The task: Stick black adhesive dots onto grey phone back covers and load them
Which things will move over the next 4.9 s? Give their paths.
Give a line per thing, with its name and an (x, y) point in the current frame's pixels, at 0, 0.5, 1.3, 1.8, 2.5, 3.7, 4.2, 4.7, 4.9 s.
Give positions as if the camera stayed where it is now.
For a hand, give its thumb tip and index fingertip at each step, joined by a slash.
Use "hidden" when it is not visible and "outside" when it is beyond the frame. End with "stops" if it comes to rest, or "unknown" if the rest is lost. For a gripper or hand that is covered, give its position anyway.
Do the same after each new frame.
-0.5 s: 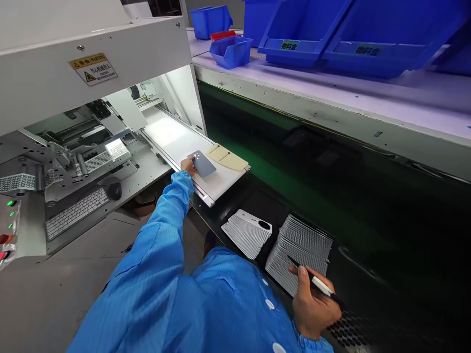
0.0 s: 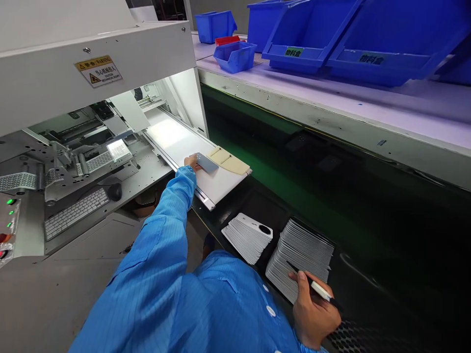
grey phone back cover: (206, 164) (200, 160) (198, 155) stops
black and white tweezers: (315, 285) (310, 283) (316, 305) outside outside hidden (344, 319) (337, 320) (336, 323)
clear strip of black adhesive dots: (355, 338) (355, 338) hidden hidden (351, 318) (315, 270) (314, 262) (326, 271) (320, 268)
left hand: (199, 152)/(197, 155) (199, 154)/(198, 156) (272, 238)/(265, 237) (318, 338)/(327, 313) (329, 336)/(313, 326) (307, 275)/(310, 255) (299, 276)/(299, 261) (302, 289)/(303, 273) (300, 288)/(301, 276)
right hand: (297, 270)/(302, 273) (293, 269)/(297, 272) (295, 286)/(301, 290) (327, 344)/(332, 347) outside unknown

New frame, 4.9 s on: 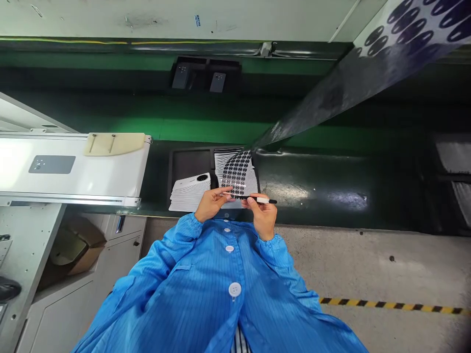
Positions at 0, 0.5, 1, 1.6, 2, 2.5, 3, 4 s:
grey phone back cover: (193, 180) (193, 180) (193, 180) (193, 180) (193, 179) (195, 182) (216, 200) (220, 199)
black and white tweezers: (258, 199) (255, 200) (252, 199) (250, 195) (247, 191) (244, 186) (246, 189) (250, 189)
left hand: (233, 198)/(234, 189) (234, 199)/(233, 194) (233, 199)/(232, 193) (195, 187)/(195, 175) (192, 186)/(194, 178) (190, 174)/(194, 173) (213, 215)/(215, 189) (214, 211)/(219, 189)
right hand: (248, 197)/(250, 195) (246, 199)/(247, 196) (243, 197)/(245, 195) (240, 195)/(242, 193) (237, 192)/(238, 190) (234, 188)/(234, 186) (236, 189)/(238, 190) (239, 189)/(241, 190)

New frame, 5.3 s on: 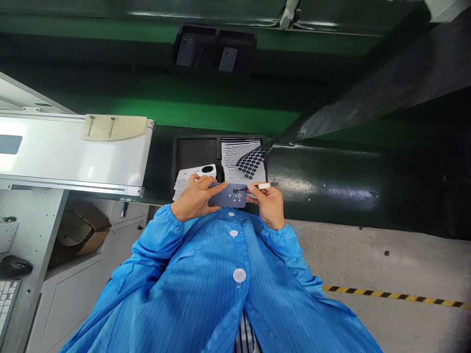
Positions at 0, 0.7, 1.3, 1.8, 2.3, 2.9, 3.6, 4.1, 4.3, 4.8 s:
right hand: (249, 185)/(250, 186) (249, 186)/(250, 186) (249, 186)/(250, 185) (249, 187)/(250, 187) (248, 186)/(249, 186) (248, 186)/(249, 186) (246, 186)/(249, 185) (245, 187)/(248, 186) (245, 187)/(248, 186) (239, 192)/(242, 189)

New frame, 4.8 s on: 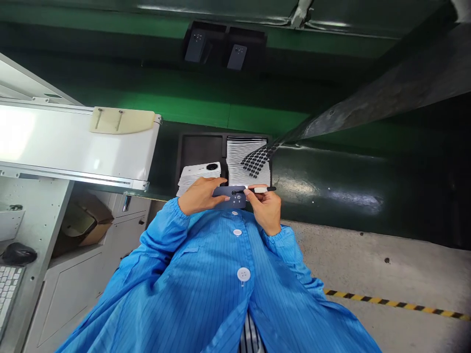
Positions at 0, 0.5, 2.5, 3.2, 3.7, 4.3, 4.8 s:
grey phone back cover: (230, 197) (228, 199) hidden (67, 139) stops
black and white tweezers: (259, 189) (253, 193) (266, 190) (302, 194) (306, 200) (271, 195) (270, 193)
clear strip of black adhesive dots: (256, 161) (256, 161) (256, 161) (254, 164) (257, 161) (250, 171) (250, 170)
left hand: (228, 199)/(227, 183) (230, 196)/(229, 196) unknown
right hand: (246, 190)/(248, 188) (239, 193)/(241, 192) (249, 187)/(254, 187) (289, 189)/(293, 189) (295, 194)/(293, 194) (260, 192)/(262, 190) (259, 190)/(260, 188)

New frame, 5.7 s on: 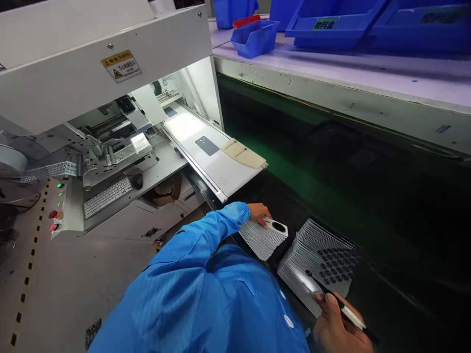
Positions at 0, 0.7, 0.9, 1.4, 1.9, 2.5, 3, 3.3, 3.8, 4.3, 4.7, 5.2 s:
grey phone back cover: (272, 225) (271, 225) (273, 225) (281, 209) (280, 254) (278, 231) (283, 254) (295, 266) (296, 272) stops
black and white tweezers: (344, 310) (342, 306) (342, 304) (347, 311) (350, 308) (356, 313) (342, 297) (350, 306) stops
left hand: (267, 229)/(272, 222) (265, 230)/(271, 224) (266, 226)/(270, 222) (274, 205)/(274, 205) (280, 266)/(280, 232) (273, 247)/(275, 218) (276, 269)/(288, 242) (282, 273)/(295, 262) (282, 278)/(296, 273) stops

